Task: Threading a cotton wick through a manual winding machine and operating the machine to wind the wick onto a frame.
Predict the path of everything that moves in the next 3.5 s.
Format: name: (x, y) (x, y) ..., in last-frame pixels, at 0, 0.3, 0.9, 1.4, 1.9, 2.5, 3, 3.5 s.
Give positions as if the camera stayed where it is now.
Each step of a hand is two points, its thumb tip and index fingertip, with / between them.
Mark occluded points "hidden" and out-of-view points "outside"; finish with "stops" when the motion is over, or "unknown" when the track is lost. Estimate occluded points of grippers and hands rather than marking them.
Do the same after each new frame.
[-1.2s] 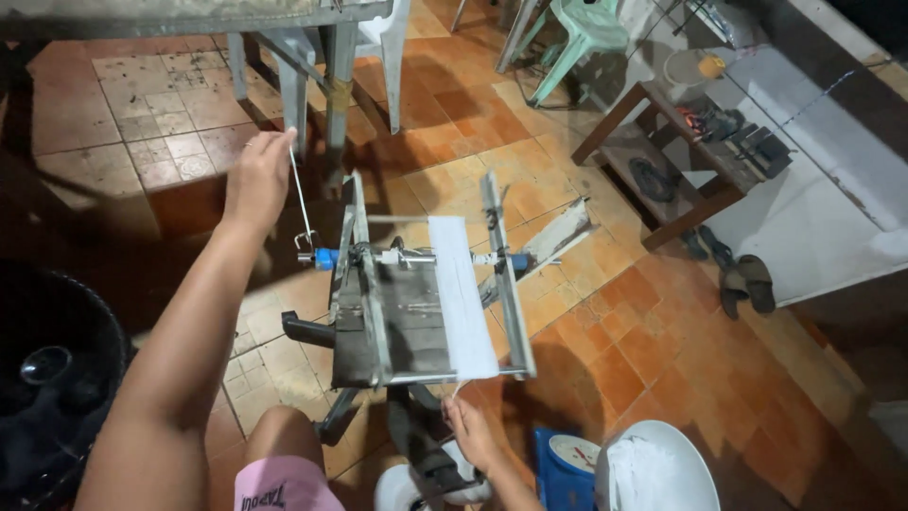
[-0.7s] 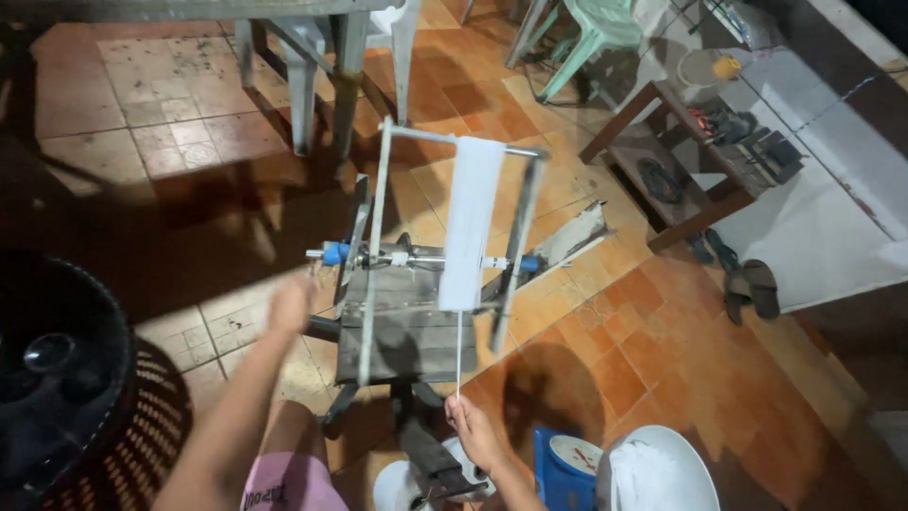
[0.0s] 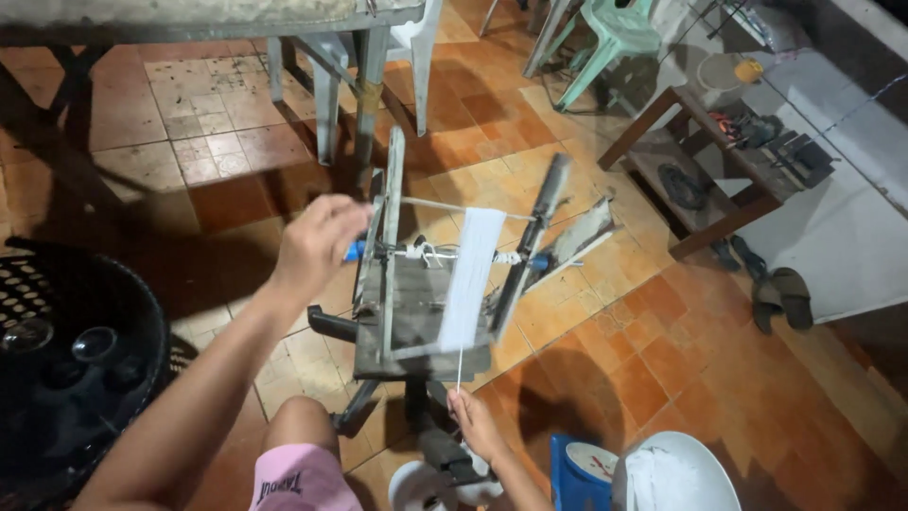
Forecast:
hand-cranked metal winding frame: (451, 267) (454, 277) (452, 265) (455, 269) (460, 275) (456, 260) (457, 263) (473, 238)
white cotton wick: (460, 369) (479, 378) (472, 331) (468, 369) (493, 358) (473, 331) (465, 381) (485, 330)
left hand: (365, 222)/(368, 207) (315, 153)/(321, 143) (369, 348)/(358, 322) (350, 202)/(350, 188) (316, 181)/(328, 171) (366, 368)/(371, 354) (326, 167)/(322, 167) (328, 212)/(322, 219)

